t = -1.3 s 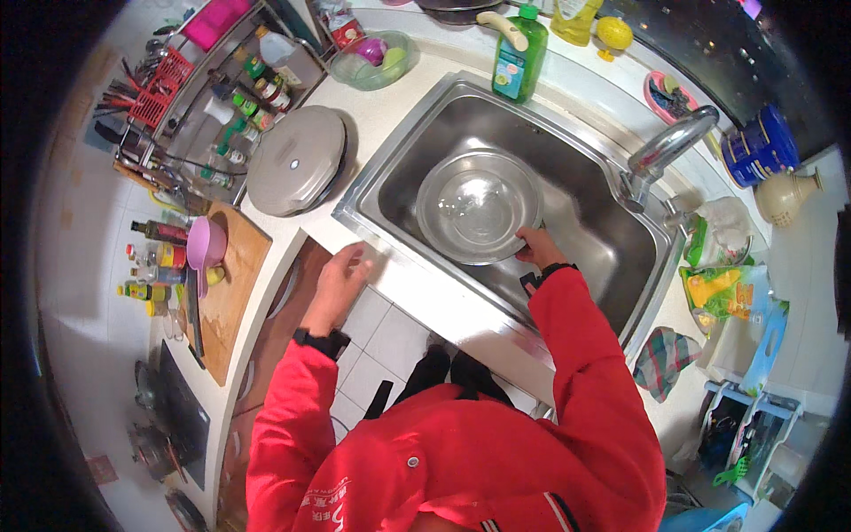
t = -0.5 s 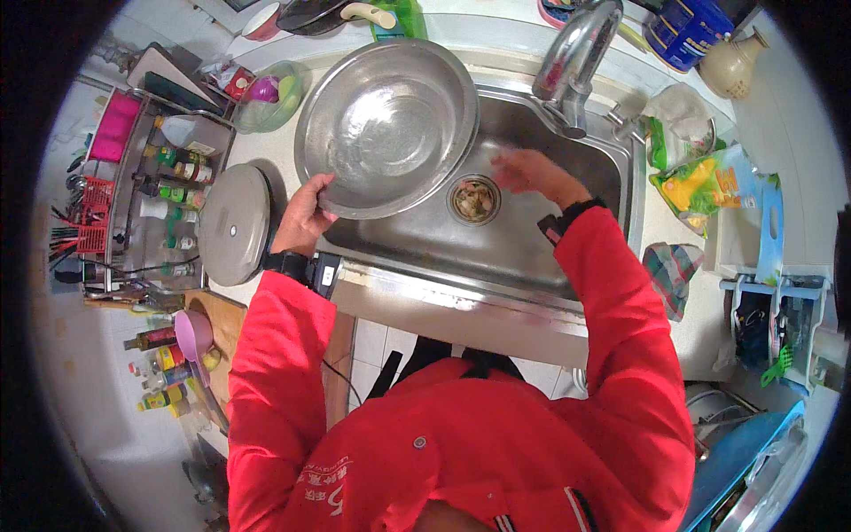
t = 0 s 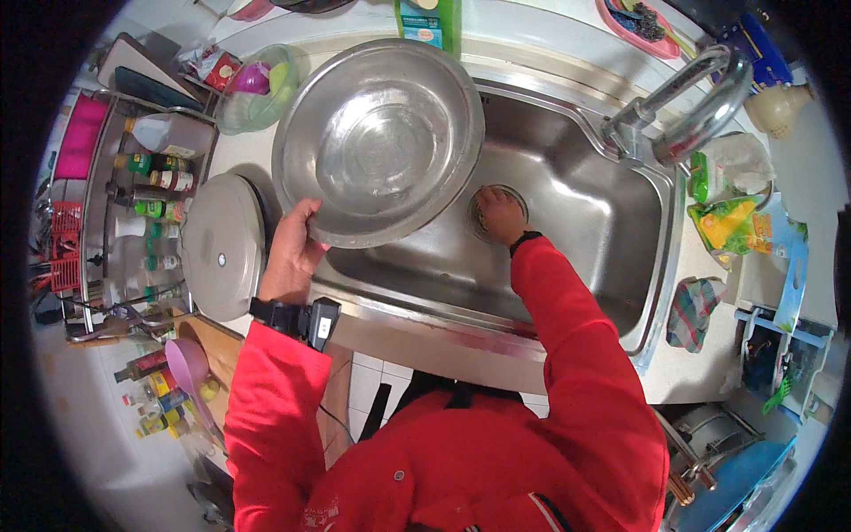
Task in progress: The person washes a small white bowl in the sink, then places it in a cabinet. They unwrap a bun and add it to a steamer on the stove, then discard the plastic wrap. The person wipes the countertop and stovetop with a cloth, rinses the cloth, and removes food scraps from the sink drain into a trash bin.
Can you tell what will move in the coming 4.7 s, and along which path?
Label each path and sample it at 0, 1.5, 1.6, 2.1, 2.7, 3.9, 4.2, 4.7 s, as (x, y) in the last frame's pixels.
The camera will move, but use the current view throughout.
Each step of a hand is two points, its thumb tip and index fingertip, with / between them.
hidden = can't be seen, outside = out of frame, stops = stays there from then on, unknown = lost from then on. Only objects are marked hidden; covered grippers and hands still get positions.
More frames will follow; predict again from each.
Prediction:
stainless steel basin: (379, 144) (375, 159) (382, 161) (406, 166) (414, 171) (401, 178) stops
left hand: (314, 198)/(323, 196) (300, 206)/(309, 204) (307, 206)/(315, 203) (335, 201)/(340, 197) (342, 205)/(349, 205) (329, 212)/(336, 215) stops
right hand: (484, 212)/(480, 195) (493, 233)/(488, 223) (476, 253)/(473, 246) (486, 248)/(473, 237) (524, 212)/(521, 203) (514, 229)/(512, 225) (498, 224)/(495, 220) (490, 219)/(489, 211)

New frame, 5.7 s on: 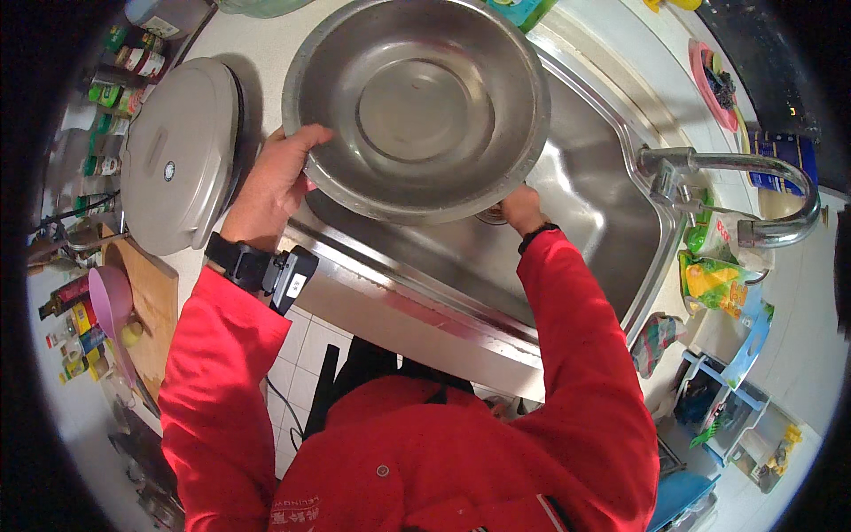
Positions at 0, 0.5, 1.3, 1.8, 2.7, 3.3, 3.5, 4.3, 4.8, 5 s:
stainless steel basin: (416, 108) (414, 109) (426, 113) (461, 137) (464, 145) (464, 145) (481, 154) stops
metal sink strainer basket: (493, 210) (498, 202) (552, 229) (547, 226) (625, 250) (668, 315) (675, 324) (517, 492) (461, 507) (473, 503)
left hand: (324, 128)/(328, 127) (328, 130)/(329, 126) (335, 128)/(340, 128) (380, 135)/(380, 133) (399, 145)/(402, 133) (441, 110)/(421, 99) (496, 127)/(483, 122) (525, 411)/(514, 411) (481, 409)/(474, 404) (479, 401)/(472, 390)
right hand: (504, 199)/(500, 195) (511, 191)/(507, 186) (566, 236)/(565, 230) (553, 253)/(551, 248) (626, 289)/(631, 282) (654, 354)/(663, 353) (655, 367)/(665, 365) (493, 500)/(497, 504) (447, 512)/(451, 513) (462, 508)/(465, 509)

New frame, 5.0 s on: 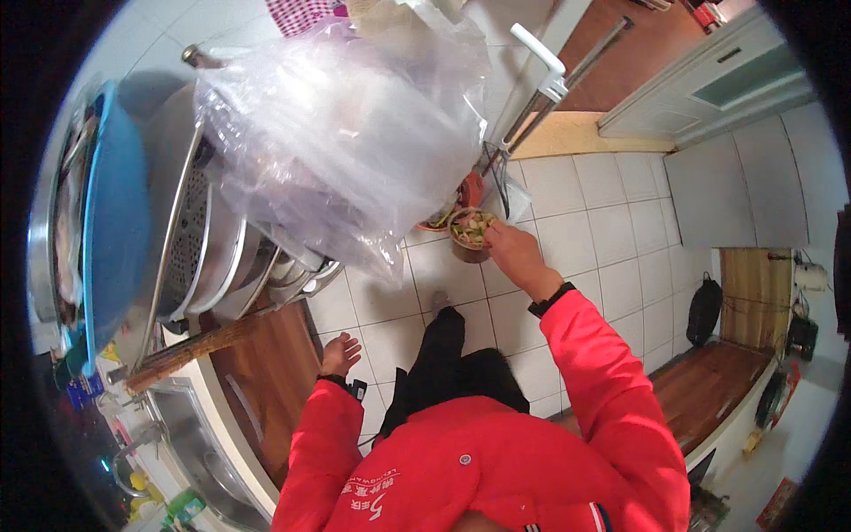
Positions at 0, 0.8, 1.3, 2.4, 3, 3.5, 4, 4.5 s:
metal sink strainer basket: (471, 234) (423, 191) (420, 194) (430, 180) (422, 198) (432, 182) (423, 198) (427, 201)
trash bin with orange liner: (452, 205) (452, 205) (452, 205) (452, 205) (452, 205) (431, 192) (431, 213) (434, 218)
left hand: (344, 330)/(349, 332) (414, 226)/(414, 228) (399, 204)/(404, 199) (400, 213)/(408, 212) (399, 224)/(402, 223) (416, 220)/(417, 223) (441, 241)/(442, 243) (400, 235)/(401, 233)
right hand: (493, 243)/(492, 239) (439, 185)/(437, 188) (436, 183)/(433, 186) (440, 178)/(439, 170) (441, 204)/(438, 205) (443, 178)/(440, 180) (437, 187)/(437, 190) (441, 191)/(437, 197)

